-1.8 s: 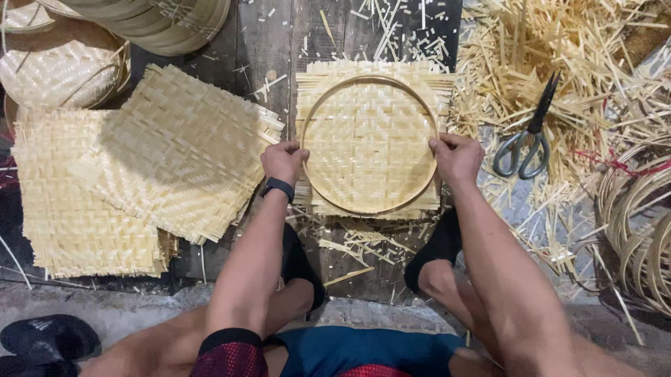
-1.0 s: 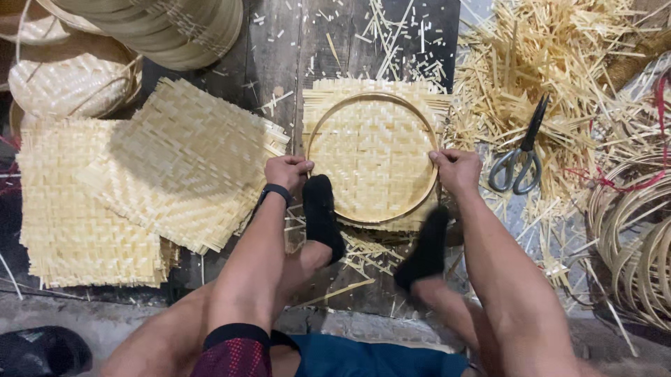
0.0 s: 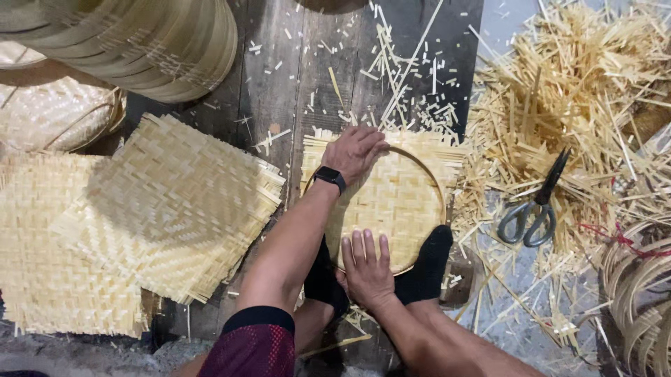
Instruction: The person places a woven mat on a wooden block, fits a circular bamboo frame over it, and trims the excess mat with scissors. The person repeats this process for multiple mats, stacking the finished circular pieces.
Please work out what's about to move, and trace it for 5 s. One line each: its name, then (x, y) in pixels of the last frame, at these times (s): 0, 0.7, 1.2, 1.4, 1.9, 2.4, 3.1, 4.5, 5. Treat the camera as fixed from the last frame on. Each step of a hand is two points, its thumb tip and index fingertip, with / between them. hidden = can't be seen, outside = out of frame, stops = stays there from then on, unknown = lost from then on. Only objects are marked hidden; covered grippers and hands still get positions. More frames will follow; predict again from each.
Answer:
circular bamboo frame: (382, 209) (387, 219) (382, 210) (384, 216) (374, 224) (346, 194) (369, 213) (406, 246) (406, 234)
woven bamboo mat: (384, 205) (387, 218) (382, 209) (383, 215) (372, 224) (347, 192) (370, 212) (407, 247) (407, 236)
large scissors: (537, 204) (537, 204) (537, 204) (537, 204) (537, 204) (537, 204) (537, 204) (537, 204) (535, 220)
left hand: (383, 145)/(381, 135) (394, 136)/(380, 144) (390, 131)/(373, 134) (378, 124)/(368, 121) (321, 157)/(319, 183) (286, 180)/(273, 178) (299, 174)/(311, 186) (380, 251)/(373, 216) (422, 253)/(429, 213)
right hand: (338, 269)/(346, 236) (409, 141)/(415, 151) (430, 150)/(427, 173) (408, 138)/(415, 135) (342, 149)/(366, 155) (439, 215)/(457, 212) (455, 190)/(431, 197) (432, 239)/(450, 215) (514, 245)/(530, 233)

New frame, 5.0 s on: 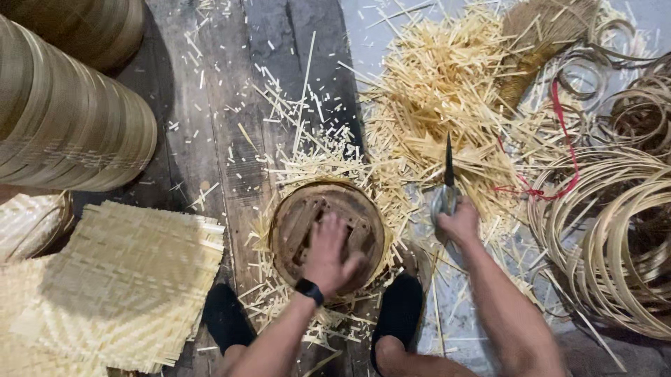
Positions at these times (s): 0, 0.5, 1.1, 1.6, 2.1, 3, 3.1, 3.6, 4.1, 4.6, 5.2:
circular bamboo frame: (328, 238) (333, 240) (327, 247) (331, 237) (331, 235) (328, 240) (329, 241) (325, 249) (321, 249) (318, 251) (315, 250)
woven bamboo mat: (328, 239) (333, 241) (328, 249) (332, 239) (331, 237) (328, 242) (330, 243) (322, 248) (319, 248) (317, 250) (312, 248)
round wooden block: (328, 237) (333, 239) (327, 245) (331, 235) (330, 234) (328, 240) (328, 241) (324, 248) (320, 248) (318, 251) (314, 249)
large scissors: (449, 191) (449, 185) (385, 240) (422, 264) (410, 238) (399, 215) (383, 207) (376, 208) (374, 211) (366, 209) (380, 214)
left hand: (350, 251)/(339, 213) (341, 277)/(348, 239) (331, 280)/(338, 263) (343, 265)/(347, 253) (346, 262)/(353, 244) (327, 268)/(341, 260) (327, 269)/(341, 262) (343, 225)/(290, 221) (357, 238)/(305, 214) (355, 258)/(320, 215) (346, 272)/(324, 226)
right hand: (442, 219)/(454, 204) (444, 197)/(455, 202) (369, 231)/(379, 246) (411, 269)/(429, 257) (407, 244)/(423, 238) (403, 220)/(416, 204) (393, 215)/(407, 200) (387, 218)/(399, 203) (381, 221)/(394, 206) (381, 218)/(391, 205) (394, 221)/(401, 215)

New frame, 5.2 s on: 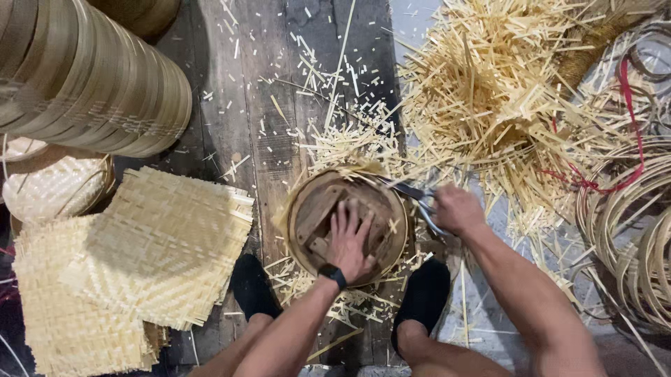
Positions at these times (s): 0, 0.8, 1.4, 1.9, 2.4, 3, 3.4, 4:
left hand: (378, 252)/(359, 203) (390, 217)/(344, 203) (390, 242)/(356, 206) (379, 264)/(364, 216) (362, 274)/(368, 228) (392, 228)/(345, 198) (385, 249)/(361, 202) (376, 266)/(371, 213)
right hand: (432, 205)/(440, 200) (419, 208)/(434, 194) (436, 204)/(445, 199) (439, 212)/(450, 198) (432, 210)/(442, 194) (417, 207)/(432, 187) (421, 212)/(444, 209) (417, 209)/(428, 201)

